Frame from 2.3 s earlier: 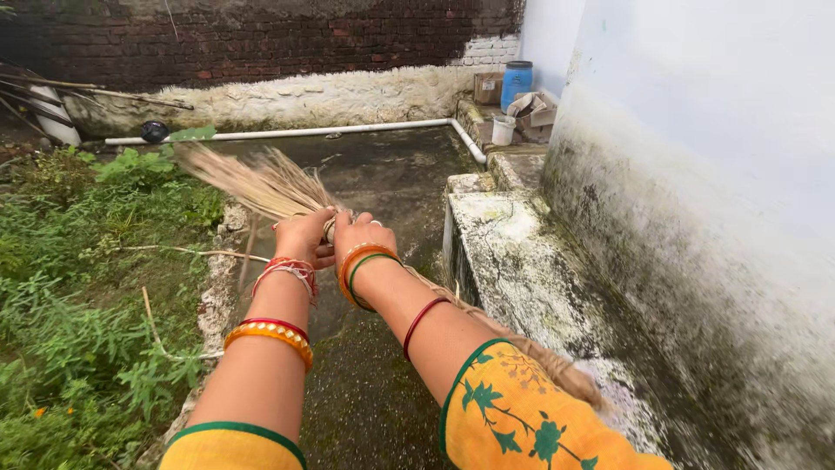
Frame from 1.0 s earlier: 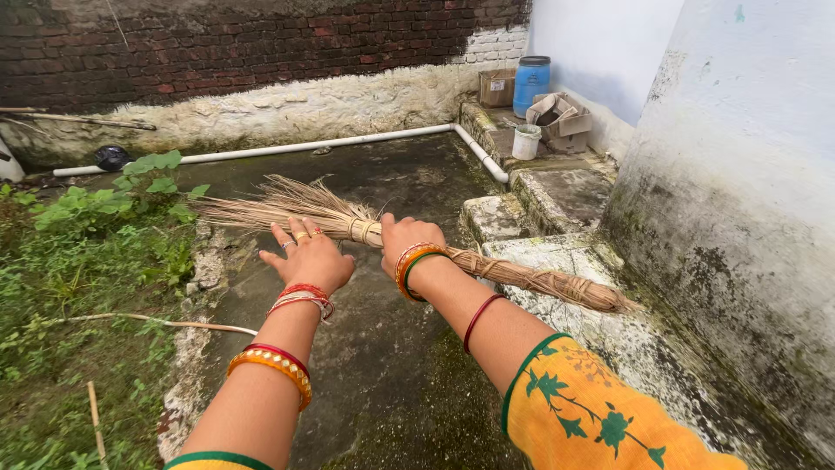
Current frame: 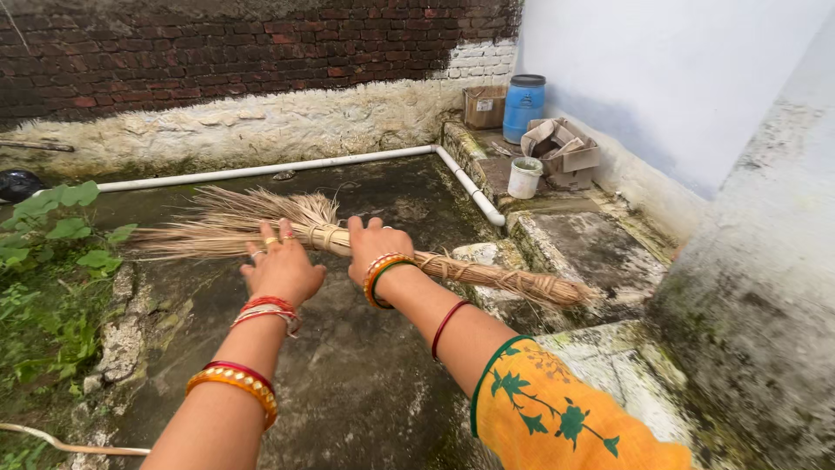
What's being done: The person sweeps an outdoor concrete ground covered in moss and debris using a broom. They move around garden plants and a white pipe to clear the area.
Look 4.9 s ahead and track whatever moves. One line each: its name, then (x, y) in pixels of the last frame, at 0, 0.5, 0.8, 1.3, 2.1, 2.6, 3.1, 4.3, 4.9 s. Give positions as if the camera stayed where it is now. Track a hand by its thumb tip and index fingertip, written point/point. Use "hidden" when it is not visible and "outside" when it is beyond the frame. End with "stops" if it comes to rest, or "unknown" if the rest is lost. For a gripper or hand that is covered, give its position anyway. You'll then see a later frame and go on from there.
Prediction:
straw hand broom: (320, 236) (312, 185) (335, 162) (332, 147) (349, 120) (360, 105) (362, 103) (403, 116) (403, 132)
left hand: (322, 271)/(281, 219) (342, 201)/(342, 180) (362, 184)/(366, 165) (351, 159)/(353, 150) (368, 135)/(371, 127) (378, 113)/(379, 110) (378, 114)/(375, 109) (400, 126)/(392, 136) (393, 137)/(386, 147)
right hand: (360, 266)/(364, 232) (366, 210)/(366, 185) (374, 181)/(364, 150) (370, 166)/(374, 151) (373, 129)/(376, 123) (384, 111)/(385, 109) (386, 104)/(387, 102) (404, 125)/(407, 127) (402, 139)/(405, 140)

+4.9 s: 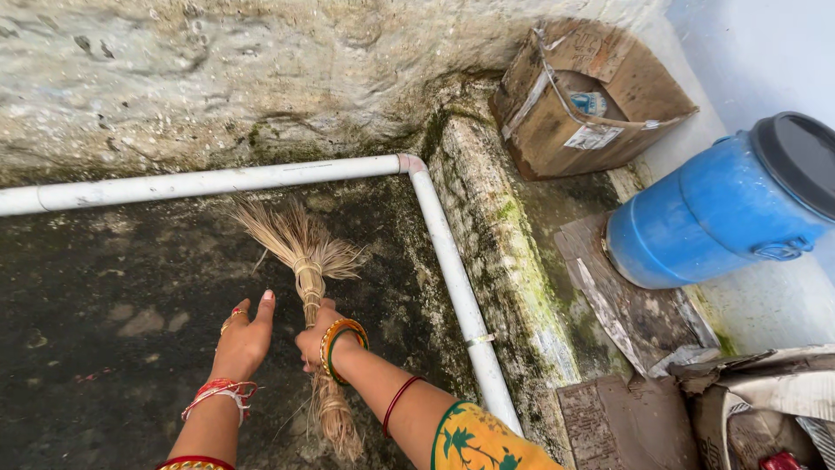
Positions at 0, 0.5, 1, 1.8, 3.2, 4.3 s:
straw hand broom: (309, 278) (340, 252) (331, 261) (318, 259) (282, 240) (301, 232)
left hand: (268, 293)/(242, 300) (303, 296)/(289, 306) (300, 285)/(294, 296) (298, 280)/(287, 293) (249, 297)/(233, 312) (149, 341)/(146, 363)
right hand: (304, 341)/(317, 309) (329, 302)/(338, 289) (309, 308)/(326, 294) (335, 309)/(331, 318) (337, 310)/(330, 298) (304, 282)/(307, 273)

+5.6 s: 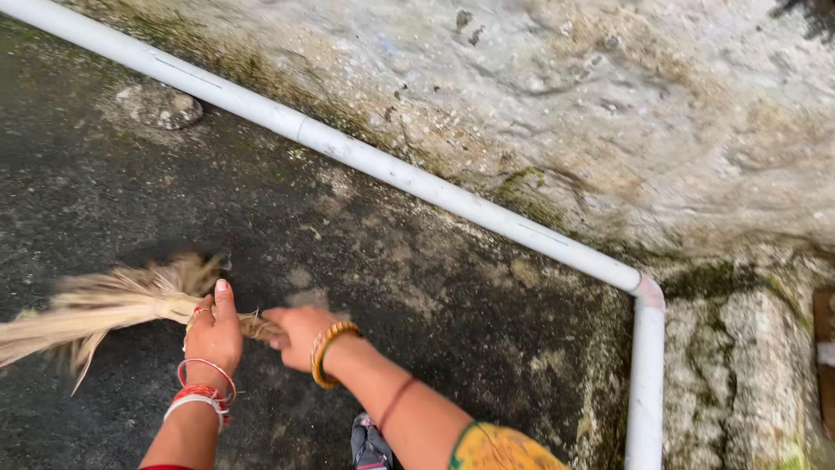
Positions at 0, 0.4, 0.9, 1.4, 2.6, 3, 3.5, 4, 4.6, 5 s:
straw hand broom: (176, 307) (363, 214) (129, 260) (209, 241) outside (120, 203) outside (6, 178) outside outside
left hand: (222, 284)/(208, 298) (239, 274)/(218, 290) (179, 266)/(159, 282) (165, 270)/(141, 284) (9, 296)/(16, 318) (19, 280)/(28, 304) outside outside outside outside
right hand: (280, 343)/(270, 318) (379, 291)/(382, 269) (256, 315)/(240, 291) (238, 302)/(235, 287) (84, 308)/(68, 275) (136, 276)/(161, 259) (23, 208)/outside (75, 224)/(84, 212) (43, 101)/(39, 66) outside

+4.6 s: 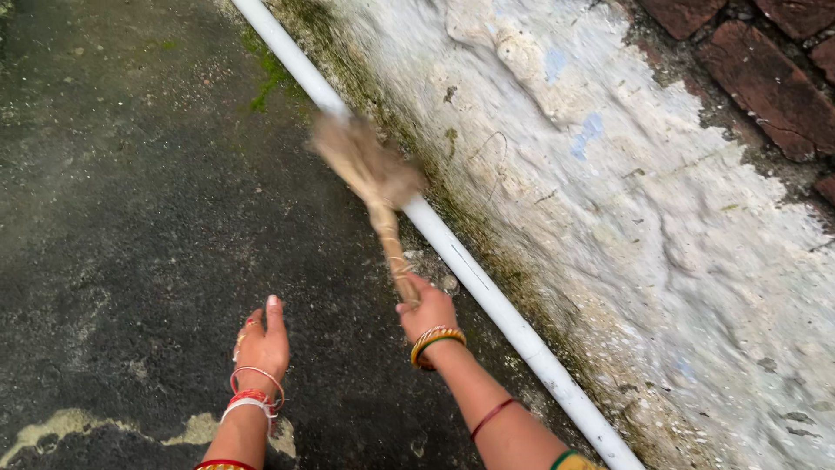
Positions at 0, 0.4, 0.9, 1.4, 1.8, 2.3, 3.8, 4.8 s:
straw hand broom: (381, 213) (201, 309) (335, 192) (124, 270) (311, 161) (125, 269) (238, 109) (120, 103)
left hand: (272, 298)/(257, 311) (212, 301)/(209, 315) (214, 268)/(196, 282) (179, 267)/(166, 283) (193, 239)/(179, 257) (188, 223)/(180, 246) (180, 154)/(168, 180) (132, 132)/(124, 162)
right hand: (401, 305)/(407, 271) (264, 404)/(266, 384) (353, 283)/(364, 257) (226, 323)/(207, 298) (333, 236)/(344, 211) (234, 307)/(212, 289) (259, 159)/(265, 142) (176, 143)/(179, 135)

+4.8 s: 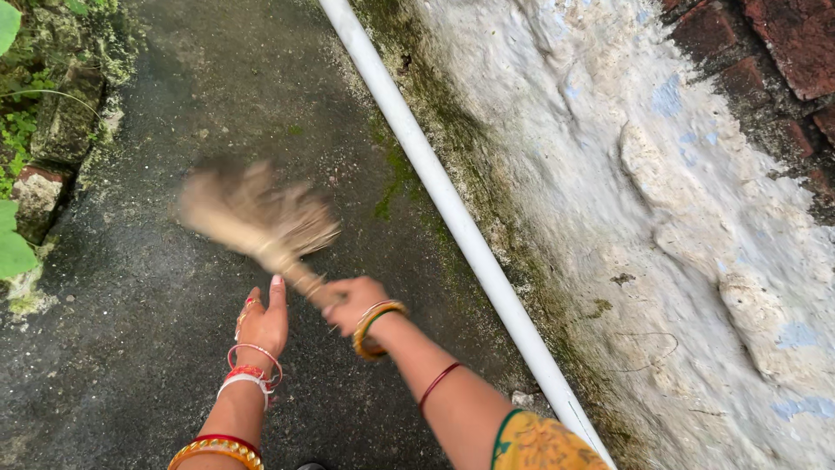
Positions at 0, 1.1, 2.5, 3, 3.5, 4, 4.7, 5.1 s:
straw hand broom: (274, 255) (172, 233) (281, 147) (350, 142) (221, 85) (214, 87) (240, 48) outside
left hand: (276, 278)/(252, 290) (264, 196)/(236, 213) (300, 133)/(274, 158) (276, 124)/(257, 147) (211, 119)/(197, 145) (227, 94)/(210, 118) (196, 54)/(185, 82) (178, 17)/(167, 50)
right hand: (330, 308)/(326, 287) (312, 276)/(297, 261) (331, 196)/(327, 190) (363, 195)/(365, 185) (331, 190)/(328, 170) (263, 143)/(259, 134) (270, 98)/(272, 96) (267, 61)/(265, 50)

